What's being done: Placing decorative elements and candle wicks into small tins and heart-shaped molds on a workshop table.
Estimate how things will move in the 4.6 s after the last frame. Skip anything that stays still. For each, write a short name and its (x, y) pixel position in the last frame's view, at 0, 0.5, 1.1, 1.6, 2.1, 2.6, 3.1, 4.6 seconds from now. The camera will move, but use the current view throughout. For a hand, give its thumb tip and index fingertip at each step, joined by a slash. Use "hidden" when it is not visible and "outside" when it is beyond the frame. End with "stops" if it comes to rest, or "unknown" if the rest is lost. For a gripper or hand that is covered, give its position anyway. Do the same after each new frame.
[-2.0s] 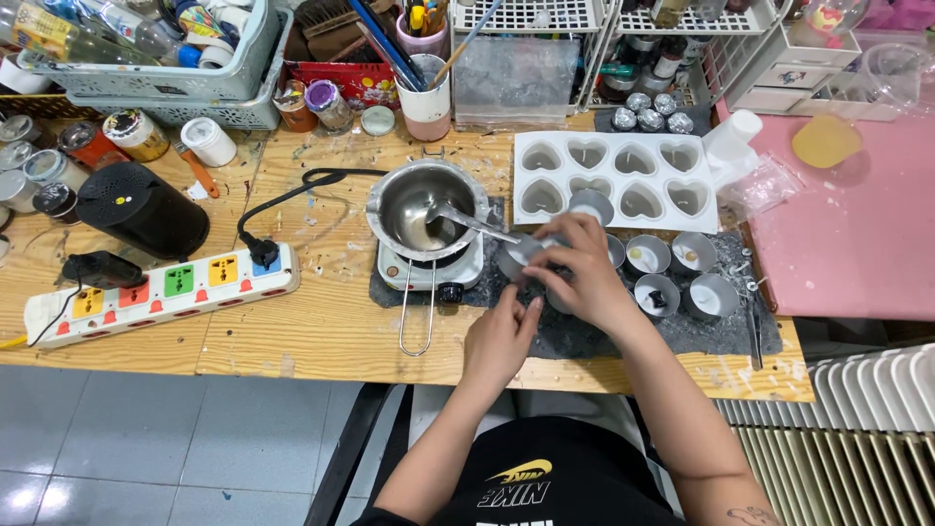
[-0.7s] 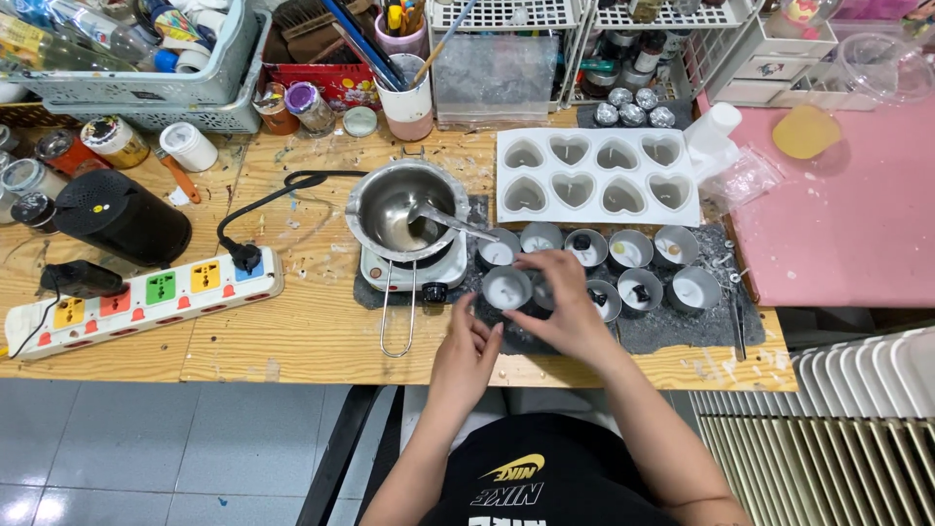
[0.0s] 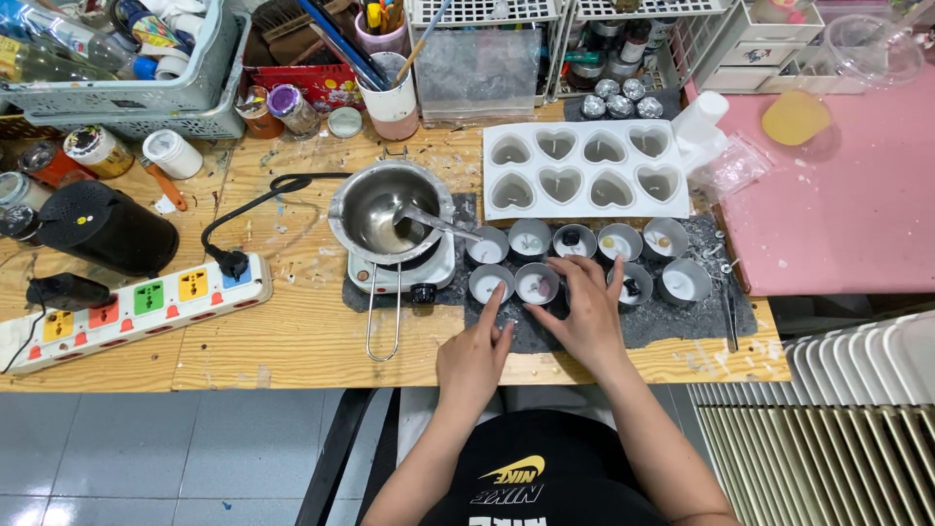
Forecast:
left hand: (514, 331)/(498, 286) (532, 326)/(536, 295) (580, 328)/(574, 297) (597, 310)/(559, 271) (597, 304)/(555, 268) (601, 276)/(587, 244) (629, 309)/(644, 248) (655, 255)/(661, 202)
right hand: (532, 309)/(553, 262) (571, 322)/(597, 264) (587, 279)/(617, 226) (561, 257)/(581, 209) (623, 259)/(652, 219) (615, 298)/(656, 251) (650, 296)/(699, 258) (659, 257)/(696, 201)

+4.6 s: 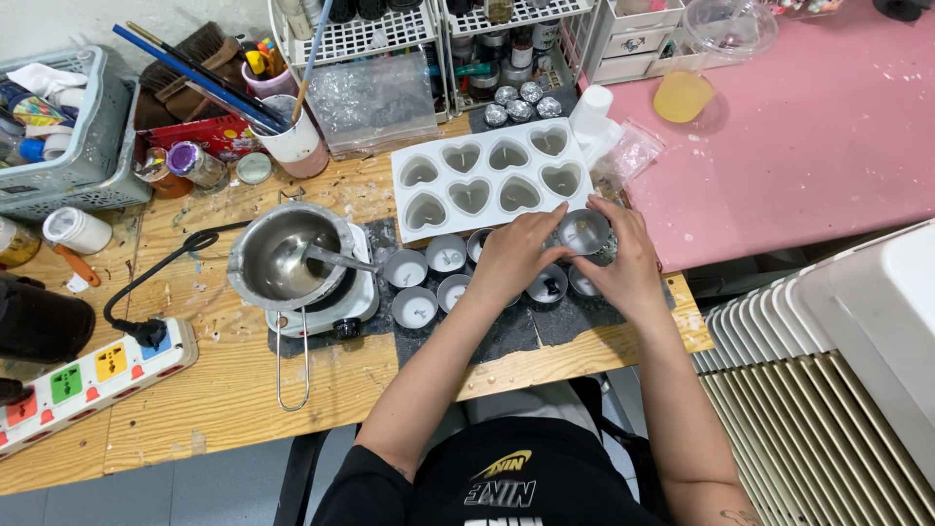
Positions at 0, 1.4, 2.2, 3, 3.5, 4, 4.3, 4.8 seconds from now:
left hand: (569, 255)/(564, 203) (539, 306)/(543, 247) (558, 305)/(530, 256) (497, 348)/(485, 322) (481, 346)/(478, 336) (453, 344)/(450, 323) (464, 348)/(460, 322) (447, 341)/(443, 324)
right hand: (571, 257)/(591, 199) (572, 292)/(604, 245) (573, 294)/(608, 251) (598, 287)/(611, 271) (616, 199)/(624, 199) (578, 300)/(611, 250) (573, 296)/(609, 255) (529, 317)/(550, 261)

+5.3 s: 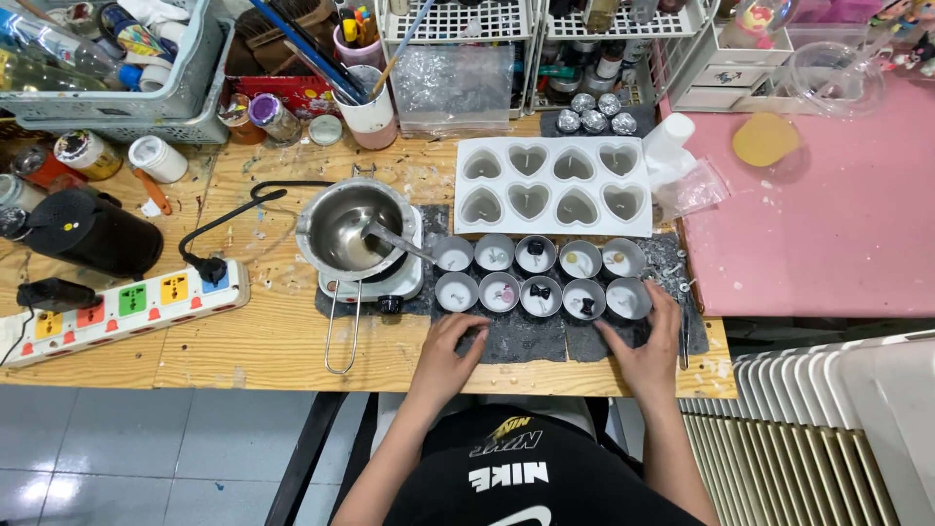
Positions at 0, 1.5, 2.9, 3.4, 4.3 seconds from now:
left hand: (484, 336)/(483, 323) (458, 177)/(452, 176) (444, 173)/(443, 173) (462, 182)/(455, 177) (504, 370)/(520, 338)
right hand: (600, 324)/(649, 282) (647, 179)/(654, 190) (639, 178)/(645, 178) (640, 194)/(644, 189) (655, 324)/(654, 295)

